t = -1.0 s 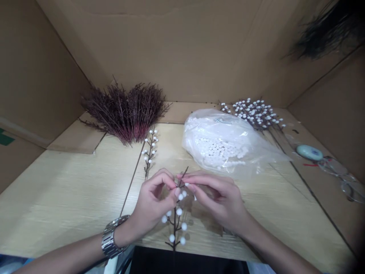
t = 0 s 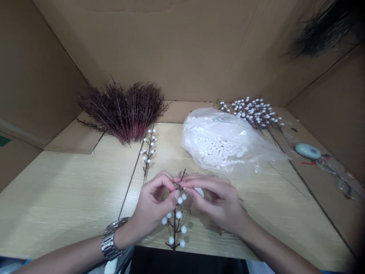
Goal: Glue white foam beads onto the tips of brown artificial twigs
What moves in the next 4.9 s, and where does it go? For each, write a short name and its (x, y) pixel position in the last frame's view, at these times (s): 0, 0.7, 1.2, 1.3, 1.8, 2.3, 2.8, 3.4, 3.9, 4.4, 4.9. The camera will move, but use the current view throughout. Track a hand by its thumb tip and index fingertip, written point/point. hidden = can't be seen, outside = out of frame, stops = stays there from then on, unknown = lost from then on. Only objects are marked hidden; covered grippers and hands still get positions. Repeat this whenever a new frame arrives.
brown twig with white beads: (175, 217) (174, 231) outside outside outside (209, 267) (203, 257) (209, 244) (208, 219) (206, 216) (215, 243)
white foam bead: hidden hidden hidden hidden hidden (219, 222) (214, 212) (219, 209) (214, 185) (210, 183) (226, 208)
left hand: (181, 191)/(176, 197) (183, 198)/(176, 200) outside/(192, 258) unknown
right hand: (188, 194)/(179, 186) (190, 195)/(181, 190) (215, 265)/(206, 245) outside/(215, 249) (232, 272)/(223, 272) (220, 225)/(213, 218) (215, 216)/(212, 212) (221, 209)/(217, 205) (349, 165)/(339, 159) (362, 117)/(345, 122) (244, 221)/(237, 219)

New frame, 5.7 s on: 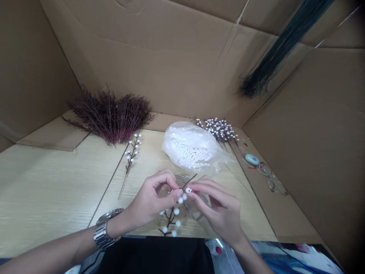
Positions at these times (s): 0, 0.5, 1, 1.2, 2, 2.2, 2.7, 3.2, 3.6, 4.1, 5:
brown twig with white beads: (172, 212) (174, 211) (174, 206) (174, 205) (171, 199) (171, 198) (168, 200) (153, 205) (153, 207) stops
torn cardboard scrap: (196, 207) (196, 207) (196, 207) (196, 207) (196, 207) (196, 207) (196, 207) (194, 199) (201, 189) (189, 187) (186, 187)
white foam bead: (188, 190) (229, 183) (224, 179) (224, 177) hidden hidden hidden hidden hidden hidden hidden
left hand: (184, 192)/(176, 196) (181, 189)/(174, 195) (178, 185)/(174, 192) (178, 184)/(174, 191) (174, 175)/(169, 185) (176, 176)/(169, 185) (173, 176)/(167, 185) (162, 180)/(157, 188) (164, 186)/(159, 191) stops
right hand: (188, 196)/(185, 191) (227, 184)/(226, 181) (223, 180)/(222, 180) (224, 177)/(224, 178) (266, 137)/(269, 135) (265, 141)/(269, 139) (254, 151)/(253, 152) (195, 205)/(199, 190) (203, 191)/(212, 180) (192, 190)/(198, 177) (189, 191)/(195, 178)

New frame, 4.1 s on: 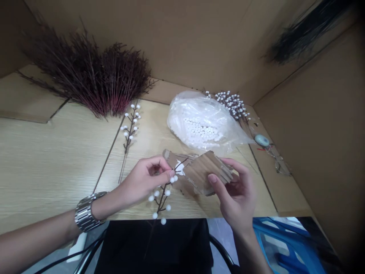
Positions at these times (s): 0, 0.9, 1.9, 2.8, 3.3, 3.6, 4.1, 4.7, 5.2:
torn cardboard scrap: (208, 173) (203, 172) (212, 171) (205, 180) stops
white foam bead: hidden hidden hidden hidden hidden hidden hidden (204, 162) (185, 175)
left hand: (176, 172)/(169, 177) (176, 173)/(169, 177) (177, 172)/(171, 178) (176, 171)/(170, 178) (175, 175)/(168, 180) (170, 175)/(165, 179) (166, 182)/(162, 184) (168, 174)/(162, 178) (170, 181)/(163, 182)
right hand: (210, 176)/(220, 161) (206, 176)/(215, 162) (214, 173)/(223, 160) (226, 149)/(221, 142) (202, 129)/(202, 132) (202, 130)/(203, 132) (202, 129)/(201, 135) (207, 158)/(208, 151) (185, 179)/(184, 171)

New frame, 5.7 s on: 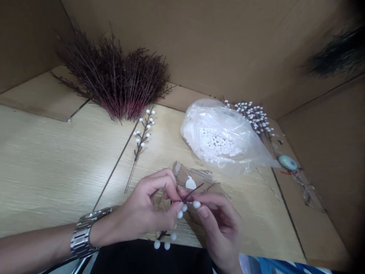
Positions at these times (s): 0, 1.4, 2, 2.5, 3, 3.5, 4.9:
white foam bead: hidden hidden hidden hidden (211, 173) (190, 192) (188, 193)
left hand: (181, 208)/(173, 209) (182, 205)/(174, 208) (183, 201)/(174, 204) (186, 198)/(177, 202) (191, 203)/(185, 204) (191, 205)/(187, 205) (190, 200)/(184, 202)
right hand: (198, 207)/(197, 202) (191, 206)/(190, 199) (235, 190)/(230, 175) (213, 143)/(209, 143) (210, 177)/(205, 174) (192, 194)/(185, 195) (190, 193)/(183, 192)

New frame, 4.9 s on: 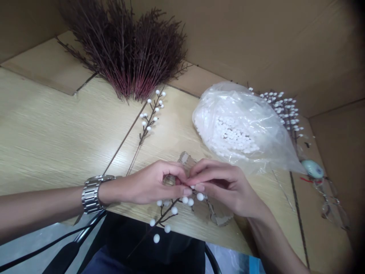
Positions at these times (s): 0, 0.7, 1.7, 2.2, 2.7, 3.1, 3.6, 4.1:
brown twig with white beads: (169, 209) (170, 209) (170, 207) (173, 207) (173, 208) (173, 208) (175, 207) (179, 215)
white foam bead: (200, 196) (200, 195) (198, 190) (200, 188) (199, 188) (199, 188) (200, 187) (203, 194)
white foam bead: (193, 186) (192, 185) (191, 181) (192, 177) (191, 177) (191, 178) (192, 178) (195, 182)
left hand: (194, 193)/(187, 194) (195, 193)/(189, 193) (194, 188)/(190, 190) (192, 186)/(192, 188) (193, 186)/(188, 190) (192, 188)/(186, 189) (192, 187)/(191, 188) (198, 192)/(194, 196)
right hand: (195, 187)/(187, 185) (197, 186)/(188, 183) (193, 182)/(188, 181) (199, 174)/(189, 169) (194, 179)/(191, 177) (193, 179)/(193, 180) (194, 176)/(187, 169) (219, 181)/(217, 187)

